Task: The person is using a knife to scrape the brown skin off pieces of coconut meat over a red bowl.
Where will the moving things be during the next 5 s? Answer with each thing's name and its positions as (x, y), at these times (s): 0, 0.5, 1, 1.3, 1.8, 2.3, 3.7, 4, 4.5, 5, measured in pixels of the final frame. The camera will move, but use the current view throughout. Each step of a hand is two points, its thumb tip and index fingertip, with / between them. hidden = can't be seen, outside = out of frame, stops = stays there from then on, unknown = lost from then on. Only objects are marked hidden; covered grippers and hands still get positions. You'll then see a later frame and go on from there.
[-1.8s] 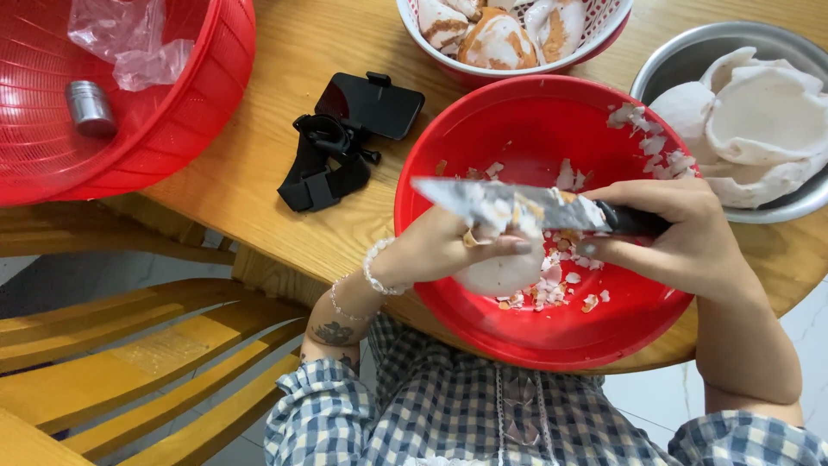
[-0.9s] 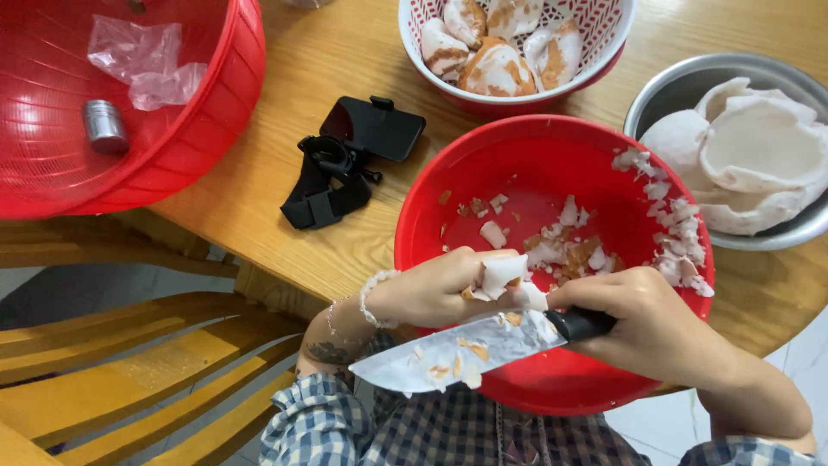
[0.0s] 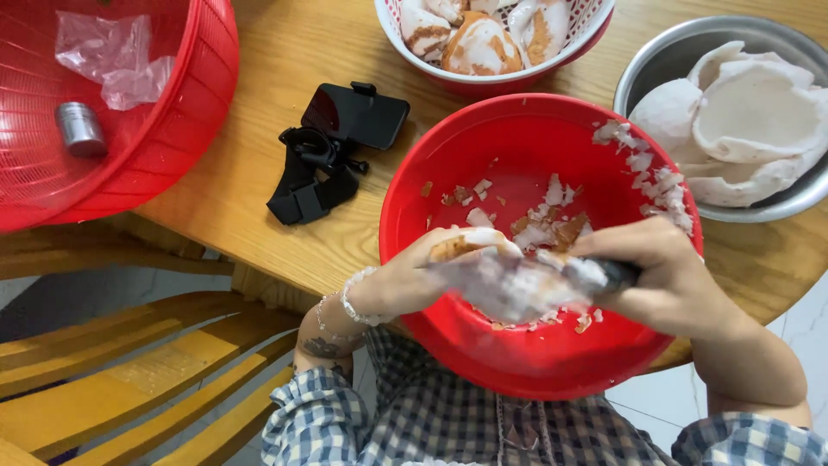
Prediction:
kitchen knife with black handle: (543, 278) (615, 174) (527, 226) (531, 231) (521, 270) (540, 210) (522, 143) (540, 205) (516, 252) (519, 248)
white coconut meat piece with a brown skin patch: (492, 265) (520, 278) (501, 293) (495, 279) (503, 291) (527, 272) (487, 245) (478, 254) (486, 233) (488, 231)
left hand: (489, 274)/(520, 261) (505, 328)/(536, 273) (495, 311)/(522, 280) (489, 282)/(520, 248) (500, 291)/(531, 254) (508, 281)/(536, 232) (493, 259)/(518, 210) (495, 259)/(503, 233) (479, 233)/(508, 204) (498, 269)/(493, 212)
right hand: (571, 291)/(563, 273) (583, 258)/(580, 249) (558, 277)/(559, 268) (564, 282)/(545, 254) (557, 306)/(548, 293) (567, 279)/(559, 272) (555, 218)/(542, 197) (589, 237)/(587, 170) (569, 267)/(574, 222) (560, 264)/(577, 221)

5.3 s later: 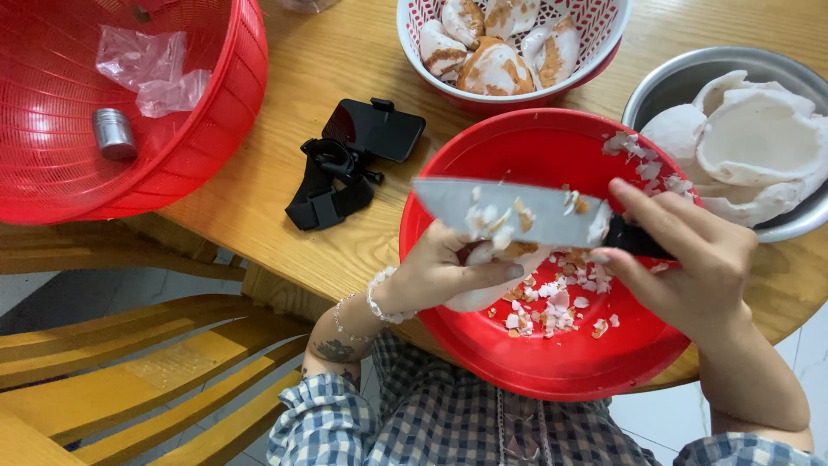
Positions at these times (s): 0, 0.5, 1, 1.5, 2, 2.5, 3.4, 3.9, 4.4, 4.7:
kitchen knife with black handle: (543, 216) (533, 244) (532, 189) (504, 103) (537, 104) (556, 129) (627, 121) (607, 164) (586, 178) (585, 173)
white coconut meat piece with a brown skin patch: (498, 265) (513, 272) (508, 275) (500, 265) (482, 239) (508, 243) (558, 254) (563, 275) stops
left hand: (515, 274)/(527, 241) (526, 297)/(541, 276) (520, 274)/(534, 258) (513, 269)/(534, 234) (490, 239)/(510, 214) (496, 242)/(513, 219) (500, 239)/(514, 207) (521, 286)/(534, 251) stops
right hand: (594, 250)/(622, 185) (570, 285)/(560, 247) (552, 257)/(539, 236) (526, 205)/(497, 169) (546, 234)/(529, 178) (550, 242)/(558, 235) (605, 236)/(597, 209) (597, 257)/(596, 248) (584, 264)/(606, 270) (587, 259)/(611, 264)

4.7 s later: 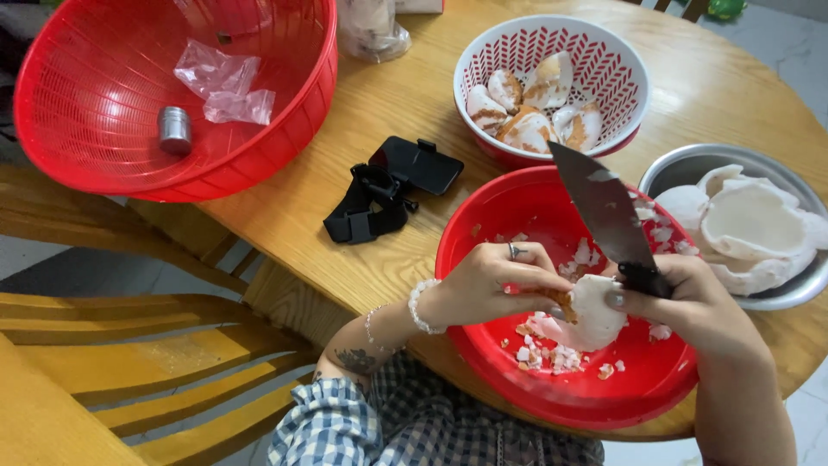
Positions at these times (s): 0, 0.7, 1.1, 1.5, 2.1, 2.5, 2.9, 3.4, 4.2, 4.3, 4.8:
kitchen knife with black handle: (612, 227) (669, 183) (648, 173) (652, 171) (646, 181) (606, 241) (575, 290) (562, 282) (543, 263) (540, 260) (564, 284)
white coconut meat piece with a brown skin patch: (587, 312) (575, 286) (550, 256) (551, 256) (544, 255) (543, 258) (549, 255) (553, 260) (553, 254) stops
left hand: (555, 307)/(570, 285) (548, 314)/(561, 267) (535, 295)/(550, 257) (538, 292)/(542, 275) (543, 269)/(556, 240) (535, 266)/(554, 231) (520, 278)/(542, 269) (520, 282)/(536, 277) (529, 280)/(549, 260) (530, 279)/(549, 259) (523, 277)/(550, 263)
right hand: (608, 301)/(629, 308) (623, 268)/(618, 263) (598, 229)/(592, 225) (600, 216)/(606, 221) (594, 246)/(588, 234) (632, 276)/(631, 229) (609, 322)/(625, 290) (600, 312)/(613, 284) (572, 301)/(590, 268) (572, 298)/(588, 264) (602, 317)/(615, 288)

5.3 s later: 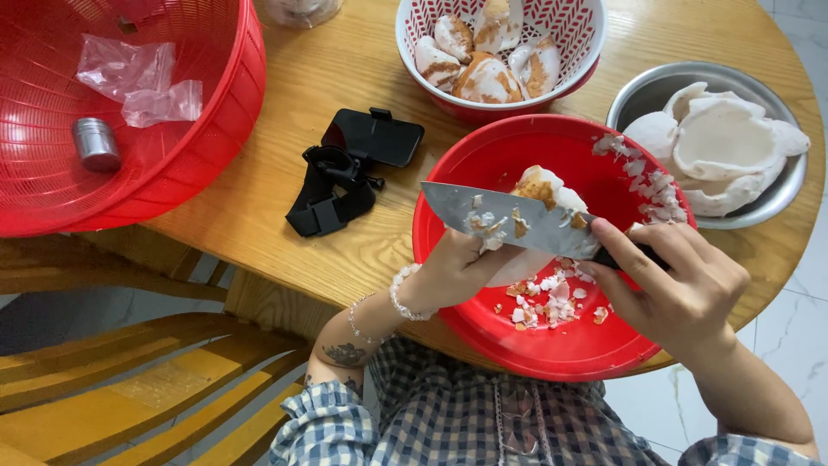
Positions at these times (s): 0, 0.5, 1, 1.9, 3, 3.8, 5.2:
kitchen knife with black handle: (543, 228) (546, 216) (552, 248) (542, 235) (556, 221) (686, 201) (566, 264)
white coconut meat piece with a brown skin patch: (536, 216) (531, 241) (539, 217) (537, 227) (539, 231) (506, 197) (515, 198)
left hand: (518, 243)/(536, 210) (528, 254)/(552, 232) (510, 250)/(532, 235) (522, 250)/(541, 217) (529, 249)/(551, 213) (499, 207)/(509, 182) (508, 206)/(520, 178)
right hand: (586, 259)/(600, 227) (597, 253)/(606, 217) (594, 279)/(607, 243) (586, 265)/(600, 234) (601, 254)/(619, 224) (705, 252)/(767, 193) (769, 244)/outside

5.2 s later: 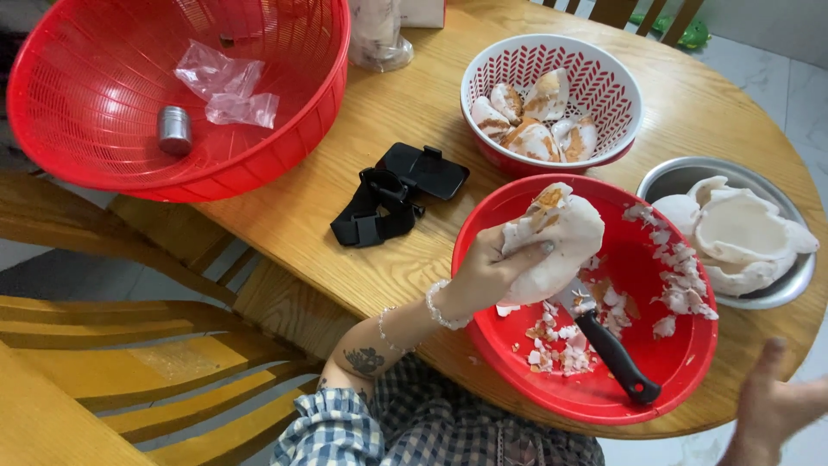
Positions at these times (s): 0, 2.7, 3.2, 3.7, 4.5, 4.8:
right hand: (774, 337)/outside outside/(786, 330) outside/(771, 290) unknown

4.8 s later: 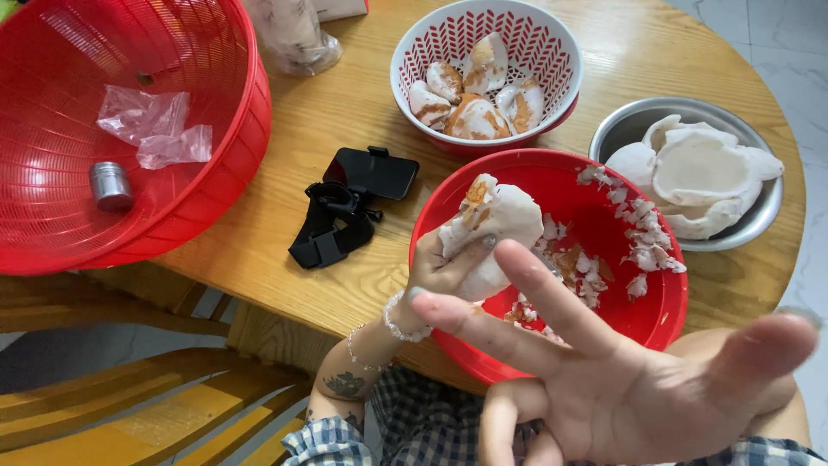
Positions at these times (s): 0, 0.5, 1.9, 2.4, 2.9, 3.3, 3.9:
kitchen knife with black handle: (547, 290) (547, 290) (552, 284) (715, 200) (545, 256) (558, 253) (589, 205)
white coconut meat piece with a brown skin patch: (495, 230) (500, 230) (491, 241) (498, 245) (499, 248) (508, 248) (510, 266)
left hand: (489, 236)/(502, 216) (478, 231)/(492, 208) (486, 248)/(493, 222) (491, 253)/(500, 225) (492, 273)/(512, 242) (496, 279)/(507, 230) (503, 274)/(520, 247)
right hand: (794, 335)/(504, 260) (704, 331)/(486, 249) (571, 325)/(574, 290) (722, 287)/(735, 233) (577, 267)/(572, 241) (590, 266)/(599, 237) (596, 250)/(602, 206)

